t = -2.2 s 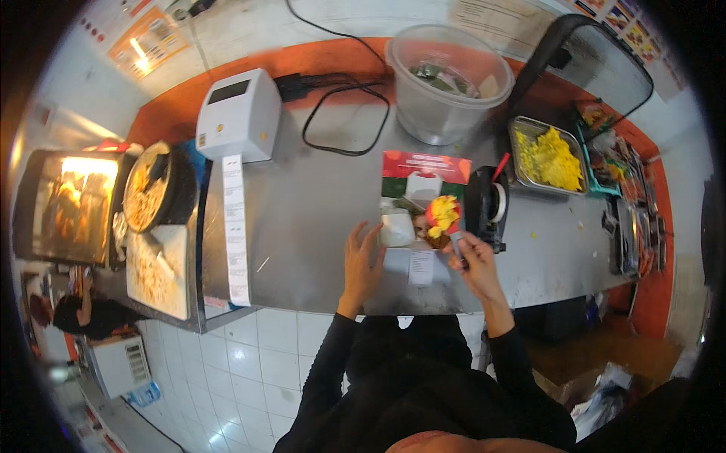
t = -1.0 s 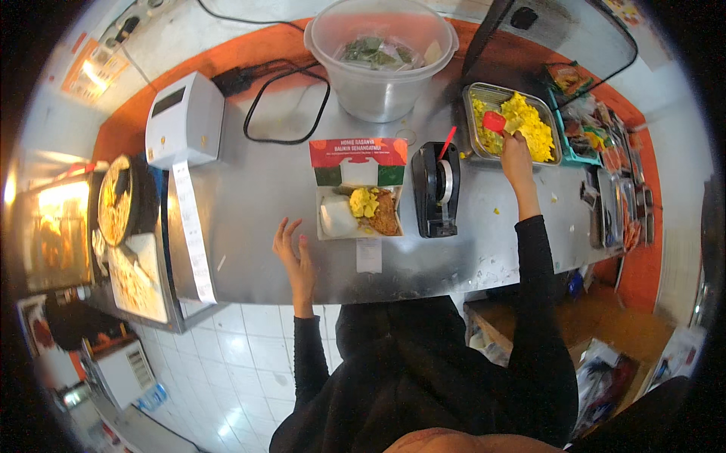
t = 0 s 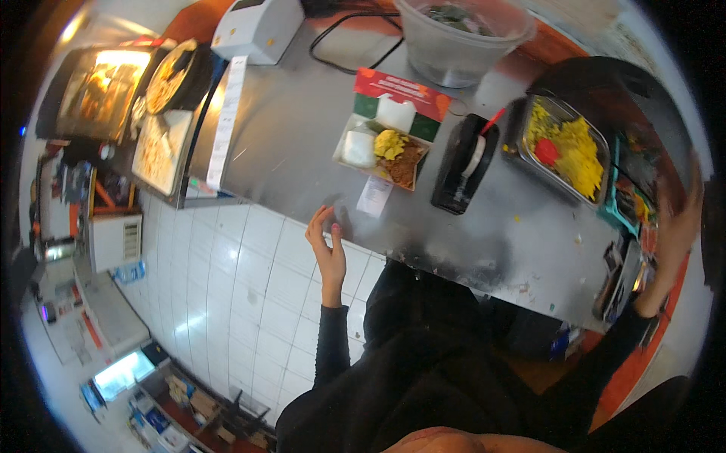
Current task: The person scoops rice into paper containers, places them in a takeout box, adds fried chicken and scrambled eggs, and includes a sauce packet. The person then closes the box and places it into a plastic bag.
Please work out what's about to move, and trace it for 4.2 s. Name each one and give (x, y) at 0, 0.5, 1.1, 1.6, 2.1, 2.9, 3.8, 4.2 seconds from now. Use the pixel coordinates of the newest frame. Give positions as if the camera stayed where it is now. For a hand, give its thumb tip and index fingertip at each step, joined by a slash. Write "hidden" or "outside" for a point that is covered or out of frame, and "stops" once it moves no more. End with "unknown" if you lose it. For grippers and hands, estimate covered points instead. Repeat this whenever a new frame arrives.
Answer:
black mesh food cover: (589, 140) (572, 173) (593, 155) stops
orange sauce packet: hidden hidden (669, 254) (669, 254) (669, 254) (672, 262) (683, 221) (686, 233)
left hand: (337, 225)/(332, 210) (440, 211)/(432, 185) (639, 227)/(634, 211) (669, 207)/(668, 196) (682, 271)/(681, 266) (676, 270)/(680, 264) (695, 239)/(693, 233) (697, 250)/(695, 245)

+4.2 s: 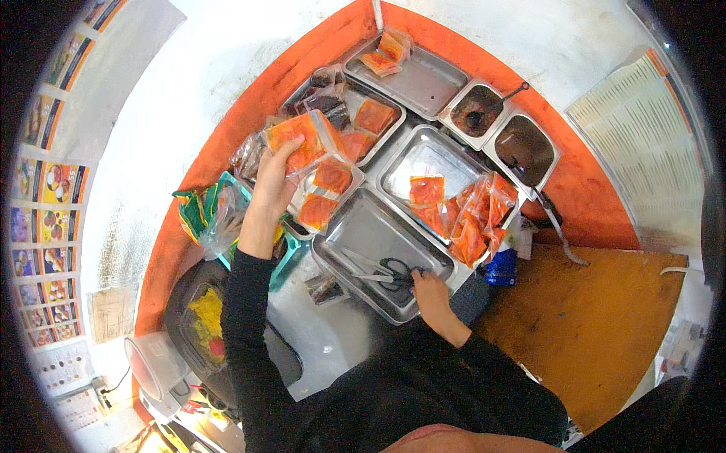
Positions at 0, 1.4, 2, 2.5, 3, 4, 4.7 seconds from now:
orange sauce packet: (297, 140) (345, 84) (355, 55) (356, 51) (357, 47) (258, 307) (267, 441)
orange sauce packet: hidden hidden (389, 59) (390, 49) (369, 64) (369, 64) hidden
blue-handled scissors: (397, 280) (392, 131) (389, 77) (387, 64) (380, 54) (379, 87) hidden
left hand: (299, 138)/(299, 127) (358, 69)/(352, 61) (366, 42)/(361, 37) (366, 39)/(363, 33) (363, 41)/(364, 37) (238, 301)/(235, 287) outside
right hand: (412, 289)/(417, 277) (391, 130)/(393, 148) (392, 70)/(389, 92) (385, 57)/(385, 78) (377, 52)/(381, 70) (386, 82)/(395, 77) (193, 373)/(188, 363)

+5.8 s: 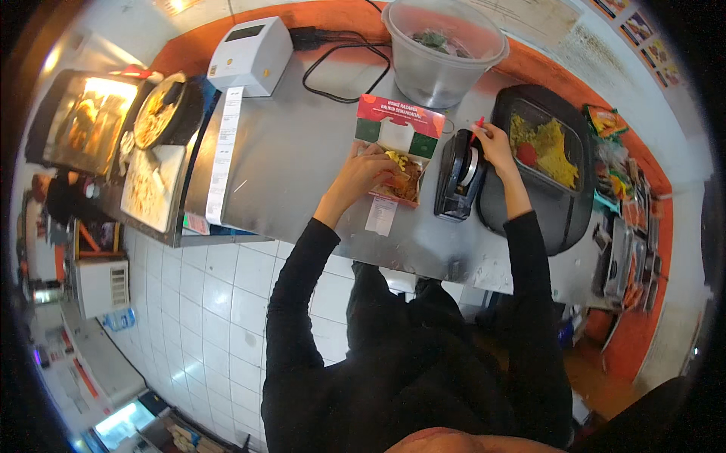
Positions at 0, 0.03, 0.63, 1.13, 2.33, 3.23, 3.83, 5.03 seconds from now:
red takeout box: (394, 162) (394, 162) (394, 162) (394, 162) (394, 162) (394, 162) (394, 162) (381, 174)
orange sauce packet: (396, 178) (393, 176) (381, 156) stops
red pen: (478, 127) (473, 125) (391, 220) (383, 210) (383, 218) (391, 223) (478, 147) (466, 119)
left hand: (389, 179)/(394, 172) (387, 177)/(393, 170) (366, 190)/(370, 182) (366, 201)/(371, 180) (363, 203)/(370, 181) (359, 201)/(365, 190) (347, 184)/(351, 179) (335, 147)/(335, 142)
right hand: (476, 131)/(482, 124) (473, 129)/(480, 124) (385, 211)/(389, 211) (377, 197)/(383, 204) (375, 209)/(381, 212) (376, 212)/(385, 219) (470, 129)/(471, 144) (415, 171)/(425, 147)

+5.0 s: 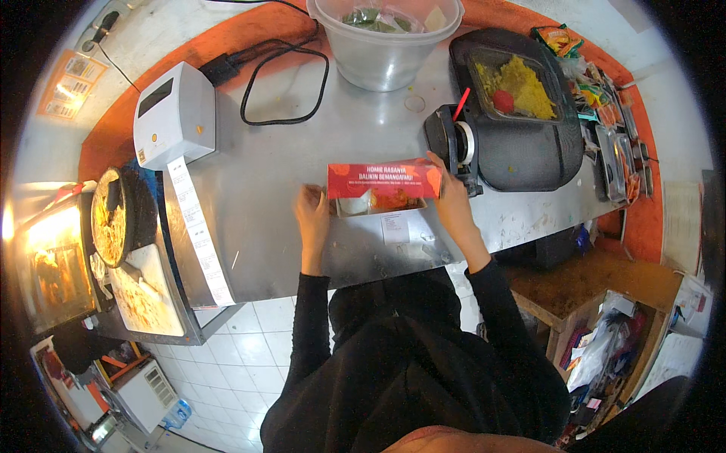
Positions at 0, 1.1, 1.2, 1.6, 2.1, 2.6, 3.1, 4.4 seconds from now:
red takeout box: (382, 189) (382, 192) (382, 194) (380, 199) (374, 195) (377, 188) (373, 175) (387, 175)
small white order slip: (395, 229) (395, 229) (395, 229) (395, 229) (395, 229) (395, 221) (387, 221) (405, 217)
left hand: (327, 191)/(322, 184) (325, 194)/(347, 207) (326, 200)/(345, 209) (345, 220)/(331, 211) (352, 224)/(336, 196) (365, 216)/(360, 179) (366, 186)/(356, 172) (375, 193)/(367, 167)
right hand: (430, 183)/(430, 153) (386, 189)/(381, 180) (400, 190)/(395, 183) (422, 201)/(438, 200) (417, 193)/(417, 178) (411, 190)/(405, 193) (382, 185)/(377, 194) (447, 210)/(441, 210)

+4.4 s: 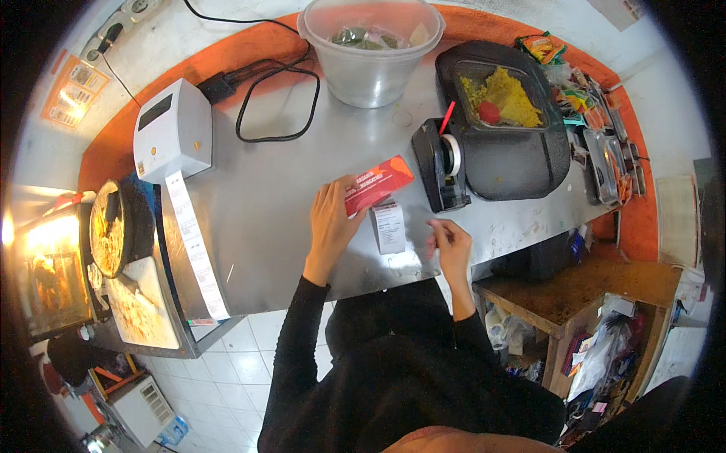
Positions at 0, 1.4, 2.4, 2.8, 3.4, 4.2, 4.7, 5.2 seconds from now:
red takeout box: (372, 189) (380, 231) (378, 231) (394, 228) (401, 228) stops
black-handled scissors: hidden hidden hidden hidden (603, 167) (603, 167) (608, 164) (618, 164)
small white order slip: (389, 228) (400, 236) (370, 233) (383, 232) stops
left hand: (363, 209)/(354, 183) (389, 241)/(376, 216) (373, 249)/(370, 232) (397, 248)/(392, 227) (597, 245)/(602, 236) (630, 160)/(631, 158) (606, 119)/(601, 108) (611, 111)/(608, 110)
right hand: (432, 224)/(427, 225) (411, 244)/(405, 215) (404, 224)/(400, 213) (461, 237)/(463, 208) (682, 290)/(688, 287) (662, 188)/(663, 184) (615, 171)/(617, 166) (623, 170)/(618, 167)

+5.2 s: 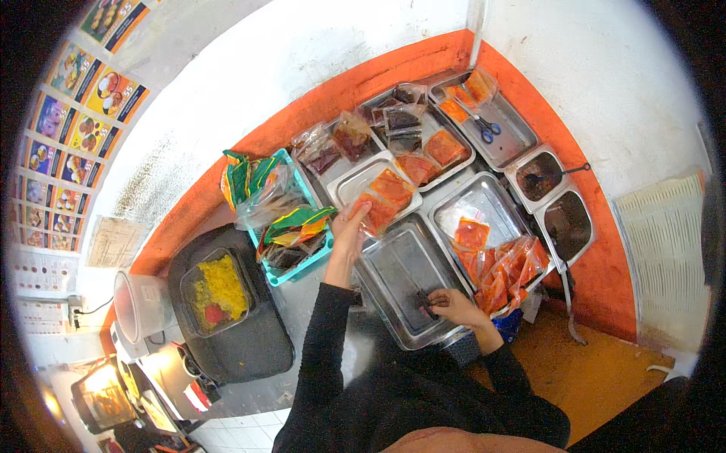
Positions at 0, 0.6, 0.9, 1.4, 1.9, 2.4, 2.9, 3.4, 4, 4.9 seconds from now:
red takeout box: (201, 394) (201, 394) (201, 394) (201, 394) (201, 394) (201, 394) (199, 399) (208, 405) (315, 450) outside
black-handled scissors: (422, 298) (418, 234) (414, 233) (406, 225) (414, 241) (433, 300) (432, 282) (431, 263) (431, 263) hidden
red-orange sauce packet: (372, 213) (359, 212) (355, 212) (364, 214) (352, 285) (226, 421) (185, 408) hidden hidden hidden
left hand: (364, 204)/(364, 200) (359, 204)/(358, 196) (357, 204)/(354, 195) (367, 205)/(360, 197) (349, 289)/(349, 275) (217, 430)/(216, 424) (189, 416)/(174, 405) (224, 423)/(204, 411) outside outside
right hand: (425, 313)/(423, 301) (408, 234)/(419, 250) (400, 229)/(414, 244) (392, 220)/(404, 234) (399, 283)/(405, 260) (417, 348)/(423, 343) (222, 428)/(218, 420) outside outside outside

